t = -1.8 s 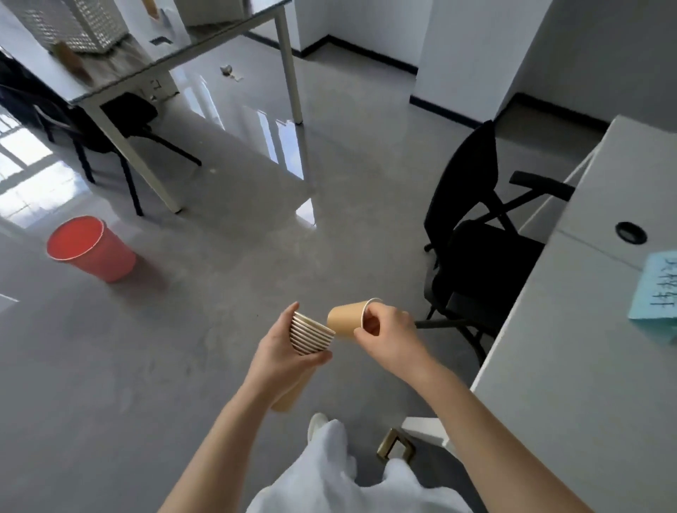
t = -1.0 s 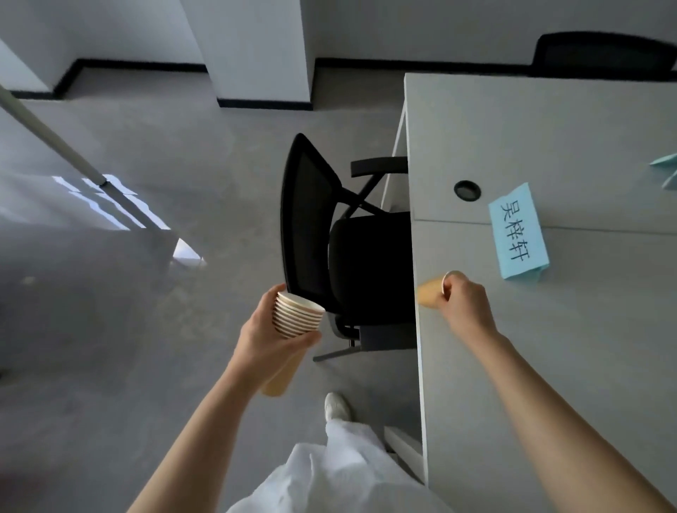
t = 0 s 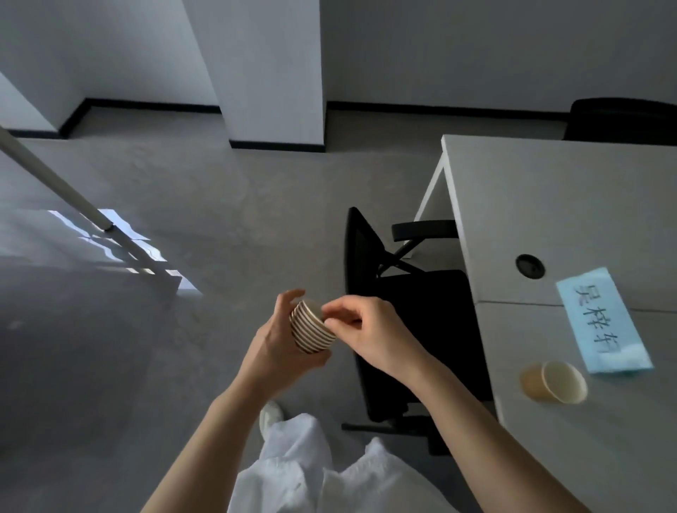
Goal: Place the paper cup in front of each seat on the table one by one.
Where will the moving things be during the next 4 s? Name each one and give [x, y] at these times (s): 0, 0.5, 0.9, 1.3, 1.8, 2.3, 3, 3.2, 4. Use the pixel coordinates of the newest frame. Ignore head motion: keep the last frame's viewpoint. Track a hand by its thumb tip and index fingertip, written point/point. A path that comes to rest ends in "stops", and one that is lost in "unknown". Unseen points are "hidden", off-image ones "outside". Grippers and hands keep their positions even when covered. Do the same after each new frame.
stack of brown paper cups: [307, 330] [210, 259] [243, 179] [284, 108] [314, 58] [376, 41] [481, 18] [508, 17] [611, 44]
brown paper cup: hidden hidden hidden hidden [326, 67] [389, 54] [500, 38] [525, 37] [615, 117]
left hand: [327, 356]/[307, 296] [221, 279]/[212, 243] [251, 198]/[249, 166] [289, 122]/[287, 99] [313, 71]/[327, 50] [372, 50]/[392, 36] [478, 27]/[504, 8] [501, 24]/[523, 13] [611, 49]/[632, 46]
right hand: [329, 321]/[321, 310] [223, 255]/[218, 250] [254, 178]/[251, 175] [294, 102]/[291, 99] [320, 53]/[325, 51] [387, 36]/[392, 34] [503, 23]/[506, 12] [528, 22]/[534, 8] [625, 91]/[624, 97]

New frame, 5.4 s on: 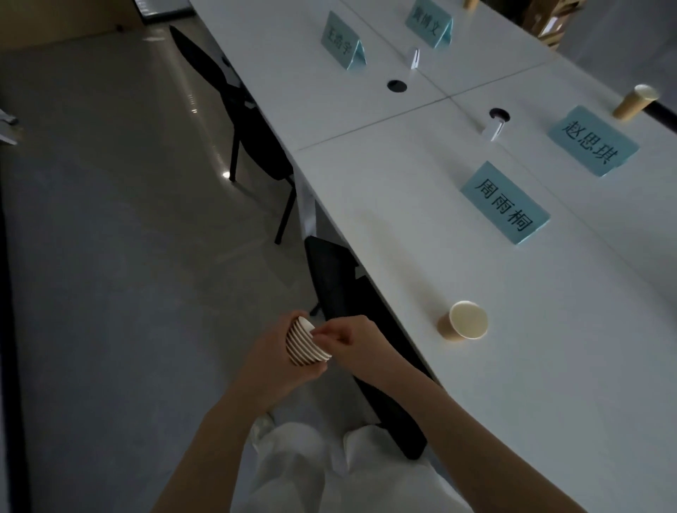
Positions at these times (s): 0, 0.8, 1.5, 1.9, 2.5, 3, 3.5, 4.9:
stack of brown paper cups: [303, 345] [181, 268] [201, 141] [167, 83] [189, 44] [216, 22] [215, 21] outside
brown paper cup: hidden [201, 258] [226, 138] [223, 92] [272, 81] [287, 73] [290, 80] [290, 80]
left hand: [323, 366]/[312, 324] [182, 280]/[180, 240] [204, 140]/[194, 117] [167, 79]/[161, 58] [199, 25]/[192, 13] [222, 11]/outside [218, 10]/outside outside
right hand: [315, 336]/[310, 336] [183, 255]/[187, 254] [218, 108]/[220, 110] [214, 61]/[216, 64] [255, 58]/[256, 58] [272, 46]/[277, 52] [241, 5]/[238, 6] outside

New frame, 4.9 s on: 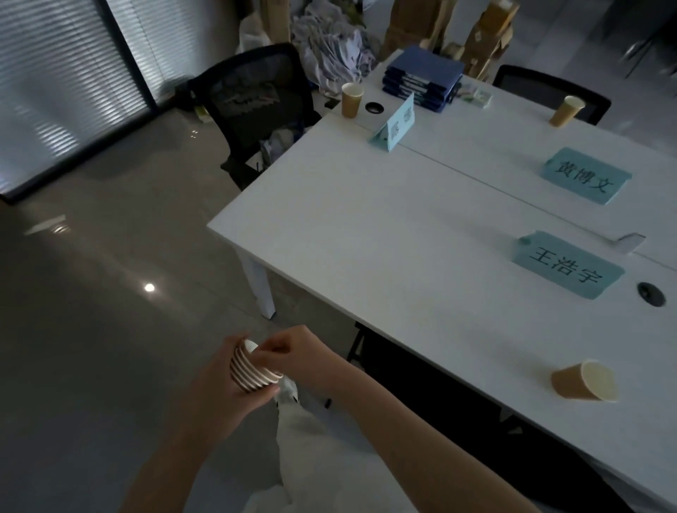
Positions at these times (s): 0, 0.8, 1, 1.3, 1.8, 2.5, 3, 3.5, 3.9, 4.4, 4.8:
stack of brown paper cups: [250, 369] [221, 194] [240, 161] [265, 134] [294, 162] [292, 168] [286, 163] stops
brown paper cup: [351, 99] [351, 99] [351, 99] [351, 99] [351, 99] [351, 99] [351, 99] [351, 99] [350, 98] [348, 119] [379, 145]
left hand: [280, 392]/[255, 341] [232, 152]/[214, 146] [251, 110]/[239, 131] [275, 94]/[269, 99] [299, 138]/[298, 137] [287, 155]/[287, 154] [280, 134]/[286, 133] [314, 165]/[319, 154] stops
right hand: [255, 354]/[252, 359] [244, 173]/[243, 179] [245, 141]/[250, 148] [256, 116]/[271, 122] [284, 145]/[291, 156] [289, 162]/[290, 170] [293, 114]/[296, 110] [344, 112]/[346, 108] [349, 101]/[353, 91] [346, 117]/[347, 116] [374, 143]/[376, 140]

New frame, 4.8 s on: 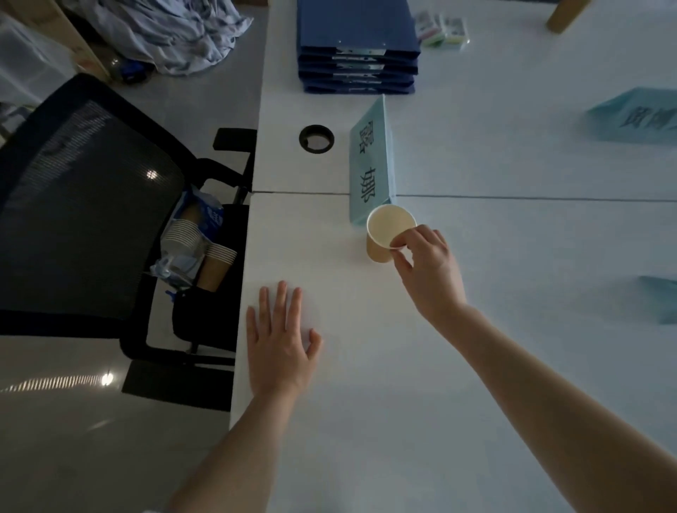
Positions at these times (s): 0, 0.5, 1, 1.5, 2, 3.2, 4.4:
left hand: [307, 333]/[294, 292] [313, 334]/[295, 292] [337, 441]/[338, 395] outside outside outside outside
right hand: [398, 255]/[398, 249] [408, 283]/[408, 249] outside/[483, 475] outside outside outside outside

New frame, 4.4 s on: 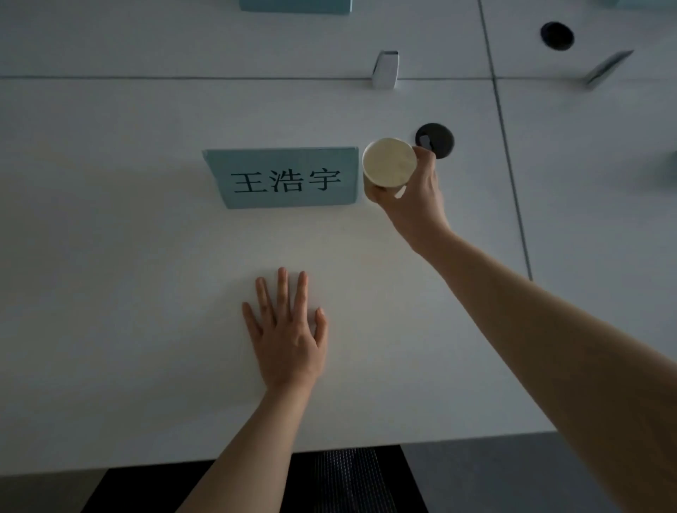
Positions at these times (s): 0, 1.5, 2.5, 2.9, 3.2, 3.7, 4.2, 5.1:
brown paper cup: [388, 167] [592, 295] hidden hidden hidden hidden hidden hidden
left hand: [314, 313]/[299, 277] outside/[674, 470] outside outside outside outside outside outside
right hand: [370, 183]/[408, 153] outside outside outside outside outside outside outside

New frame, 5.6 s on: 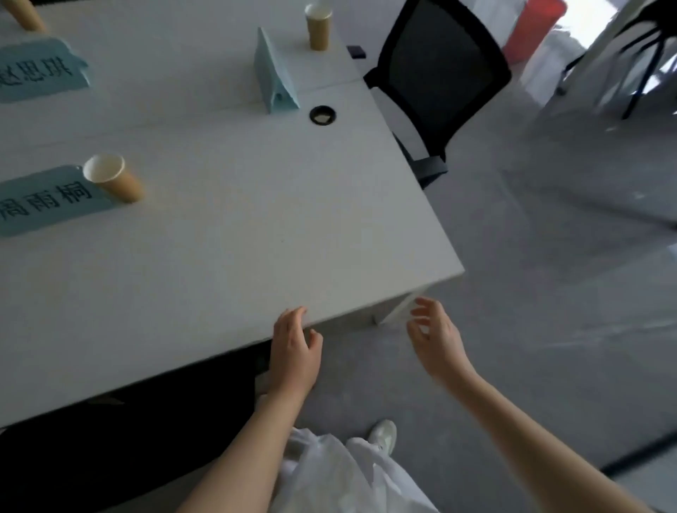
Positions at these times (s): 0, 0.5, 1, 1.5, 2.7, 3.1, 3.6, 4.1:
brown paper cup: [318, 26] [318, 26] [318, 26] [318, 26] [318, 26] [318, 26] [318, 26] [298, 12]
left hand: [310, 332]/[303, 314] [426, 297]/[420, 277] [464, 184]/[455, 170] [481, 132]/[466, 126] [413, 30]/[397, 38] [395, 23]/[381, 33] [348, 45]/[331, 55] [333, 59]/[314, 69]
right hand: [414, 325]/[417, 305] [543, 301]/[541, 286] [563, 168]/[555, 162] [561, 89]/[550, 89] outside outside [350, 12]/[324, 5] [309, 29]/[290, 18]

